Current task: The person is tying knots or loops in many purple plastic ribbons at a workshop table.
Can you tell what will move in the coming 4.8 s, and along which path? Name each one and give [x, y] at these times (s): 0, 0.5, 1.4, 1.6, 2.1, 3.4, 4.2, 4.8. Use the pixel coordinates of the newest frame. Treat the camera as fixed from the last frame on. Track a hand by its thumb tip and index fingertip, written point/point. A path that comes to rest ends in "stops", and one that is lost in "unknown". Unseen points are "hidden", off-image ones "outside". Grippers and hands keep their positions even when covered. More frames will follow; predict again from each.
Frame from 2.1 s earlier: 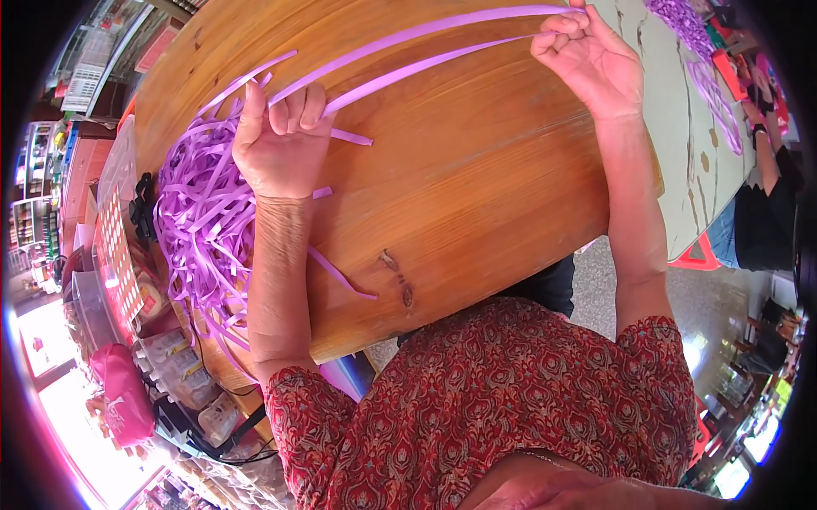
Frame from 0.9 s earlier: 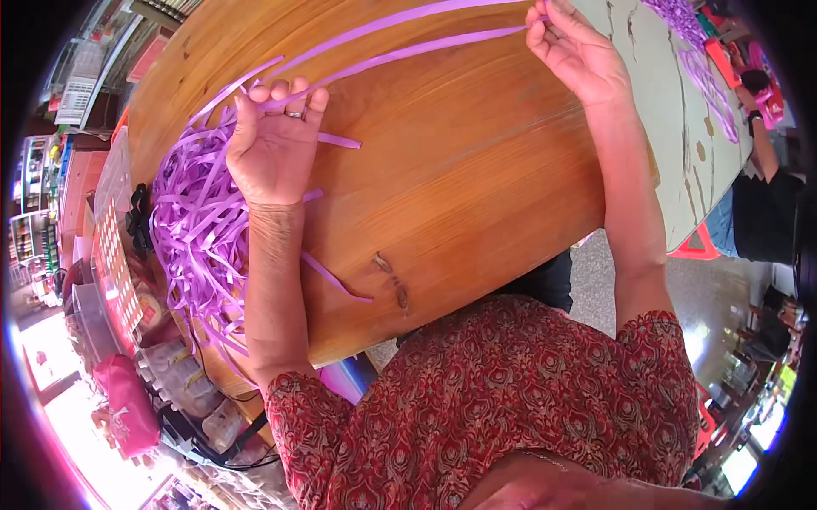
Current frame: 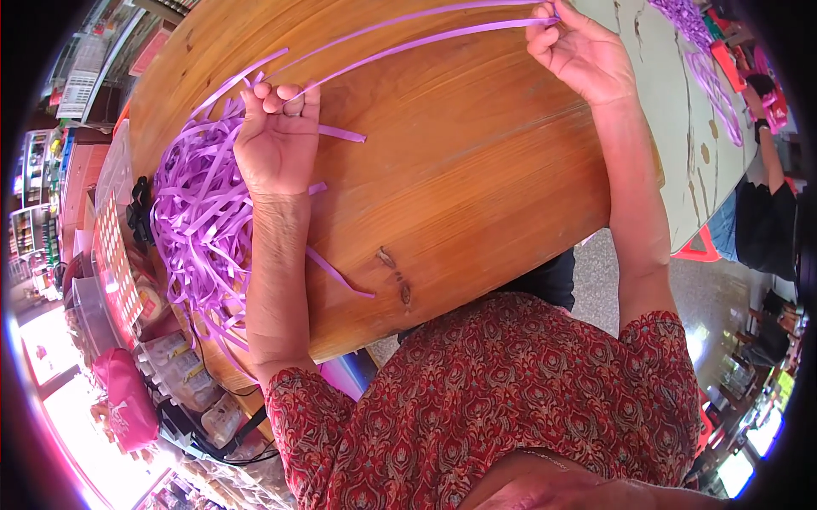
purple ribbon: [421, 41] [443, 38] [478, 40] [506, 50] [657, 44] [683, 80] stops
purple ribbon: hidden hidden hidden hidden hidden hidden [198, 162] [299, 93]
left hand: [241, 94]/[257, 91] [249, 93]/[266, 95] [375, 108]/[371, 86] [424, 152]/[426, 137] [430, 144]/[434, 127] [431, 139]/[439, 121] [434, 128]/[445, 103] [436, 144]/[438, 132]
right hand: [565, 2]/outside outside [580, 10]/outside [648, 19]/outside [719, 53]/[718, 48] [249, 68]/[254, 64] [184, 137]/[187, 138] unknown

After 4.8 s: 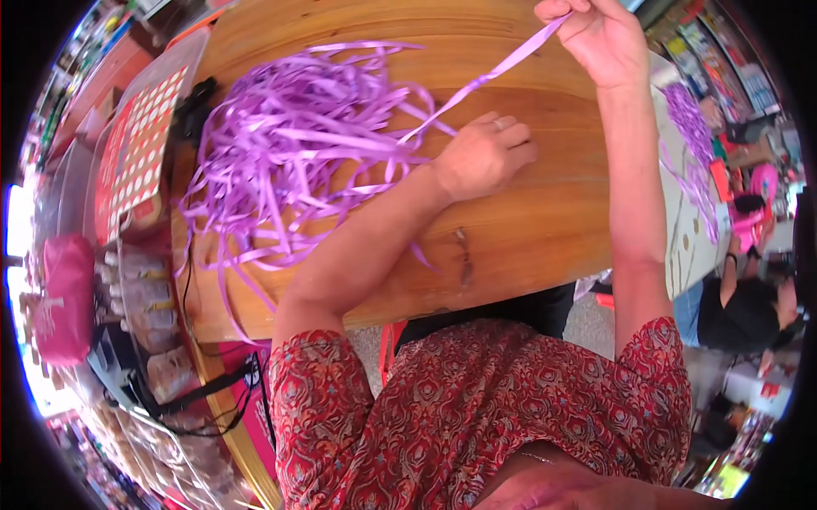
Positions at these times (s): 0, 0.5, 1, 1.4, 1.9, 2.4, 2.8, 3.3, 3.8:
purple ribbon: [483, 79] [556, 133] [531, 103] [522, 96] [531, 95] [509, 107] [512, 121] [500, 120] [561, 147]
left hand: [523, 167]/[531, 158] [546, 156]/[546, 126] [498, 107]/[498, 114] [468, 90]/[465, 106] [467, 91]/[467, 84] [505, 119]/[507, 101] [506, 130]/[509, 107] [460, 109]/[457, 111] [589, 150]/[589, 136]
right hand: outside [643, 67]/[640, 59] [658, 88]/[649, 76] [658, 111]/[649, 107] [661, 132]/[657, 125] [523, 138]/[529, 106] [546, 125]/[536, 114] [605, 143]/[594, 132] [605, 156]/[594, 133]

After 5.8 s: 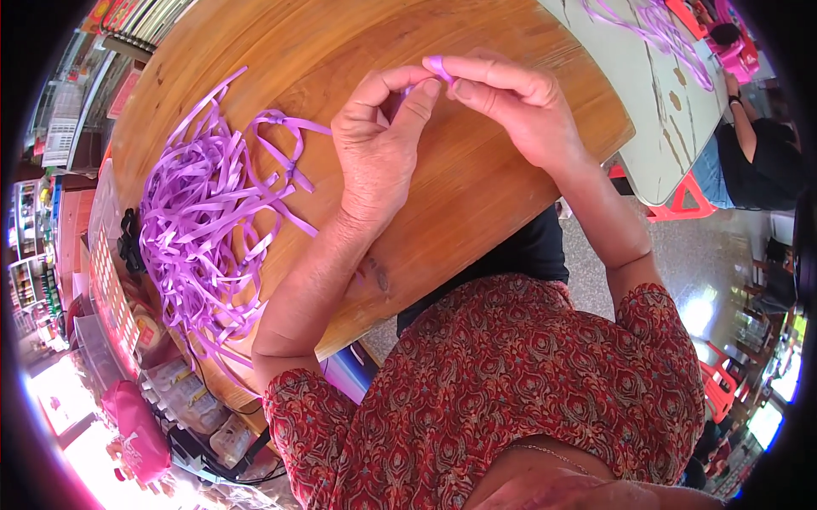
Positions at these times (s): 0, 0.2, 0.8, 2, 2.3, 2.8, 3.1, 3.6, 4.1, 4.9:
purple ribbon: [428, 73] [427, 73] [456, 88] [415, 77] [417, 80] [421, 69] [419, 67] [425, 74] [429, 77] [432, 79]
left hand: [436, 91]/[434, 75] [441, 92]/[438, 80] [450, 95]/[452, 89] [419, 80]/[417, 81] [426, 85]/[423, 82] [420, 80]/[417, 71] [416, 79]/[416, 67] [425, 89]/[425, 74] stops
right hand: [458, 89]/[434, 65] [456, 90]/[437, 65] [469, 108]/[458, 83] [441, 85]/[437, 70] [436, 78]/[434, 69] [446, 68]/[438, 72] [458, 54]/[443, 54] [448, 59]/[438, 68] [452, 70]/[444, 82] [456, 82]/[449, 73]

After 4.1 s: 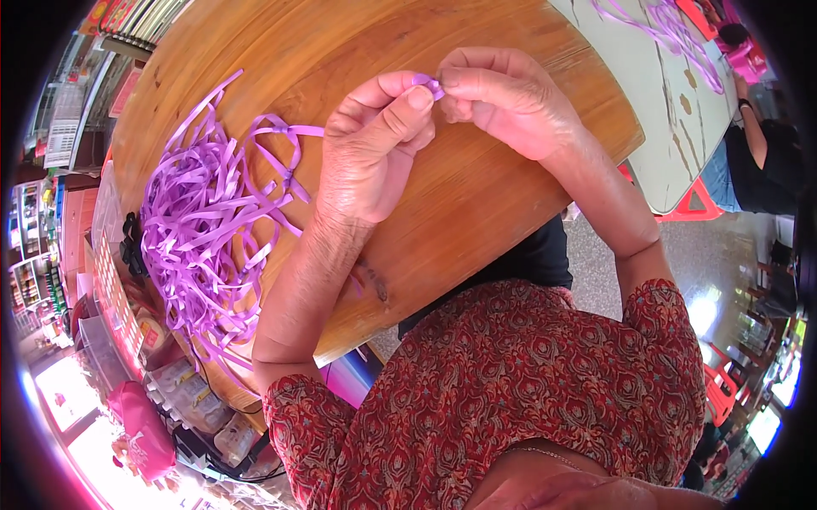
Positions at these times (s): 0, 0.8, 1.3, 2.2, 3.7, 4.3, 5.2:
purple ribbon: [429, 85] [432, 87] [439, 82] [409, 107] [433, 128] [430, 31] [407, 74]
left hand: [416, 96]/[420, 81] [420, 98]/[424, 81] [433, 96]/[430, 88] [438, 105]/[441, 104] [477, 125]/[474, 125] unknown
right hand: [453, 77]/[445, 89] [458, 89]/[451, 81] [467, 74]/[461, 68] [479, 99]/[472, 83] [517, 112]/[513, 96] [419, 149]/[399, 130] [580, 69]/[555, 69]

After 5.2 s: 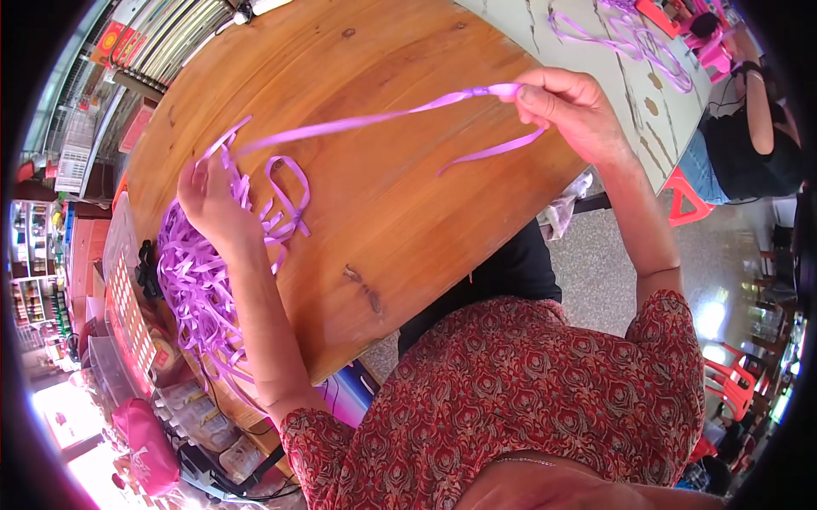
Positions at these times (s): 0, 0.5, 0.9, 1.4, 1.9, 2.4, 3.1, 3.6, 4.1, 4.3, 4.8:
purple ribbon: [383, 117] [486, 106] [448, 118] [441, 140] [452, 136] [454, 143] [484, 122] [464, 130] [460, 144] [457, 148] [448, 179]
left hand: [209, 160]/[199, 152] [474, 128]/[476, 107] [365, 143]/[364, 138] [480, 127]/[478, 101] [491, 132]/[487, 126] [486, 140]/[486, 132] [478, 128]/[476, 116] [482, 136]/[481, 122] [487, 136]/[487, 131] [488, 138]/[490, 135] [480, 131]/[478, 132]
right hand: [521, 92]/[503, 96] [506, 106]/[489, 108] [544, 98]/[529, 98] [501, 122]/[478, 103] [553, 102]/[539, 91] [521, 149]/[514, 124] [527, 140]/[504, 126] [500, 133]/[484, 115] [499, 148]/[489, 115] [501, 151]/[490, 125] [506, 131]/[489, 116]

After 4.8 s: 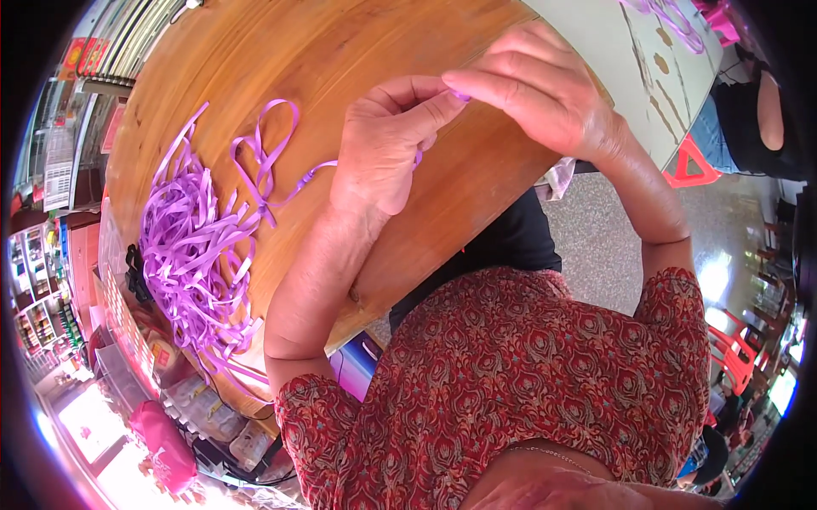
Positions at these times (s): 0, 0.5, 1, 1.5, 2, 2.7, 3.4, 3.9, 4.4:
purple ribbon: [419, 153] [422, 95] [425, 99] [454, 82] [448, 81] [445, 95] [422, 156] [411, 109] [418, 153]
left hand: [456, 91]/[454, 92] [458, 90]/[452, 86] [460, 95]/[454, 87] [453, 96]/[451, 83] [437, 89]/[444, 76] [459, 98]/[459, 79] [451, 95]/[451, 90] stops
right hand: [490, 89]/[464, 74] [484, 90]/[473, 71] [480, 85]/[475, 77] [476, 83]/[469, 86] [475, 85]/[465, 68] [484, 87]/[484, 78] [492, 91]/[485, 59] [504, 90]/[497, 78] [478, 105]/[467, 73]

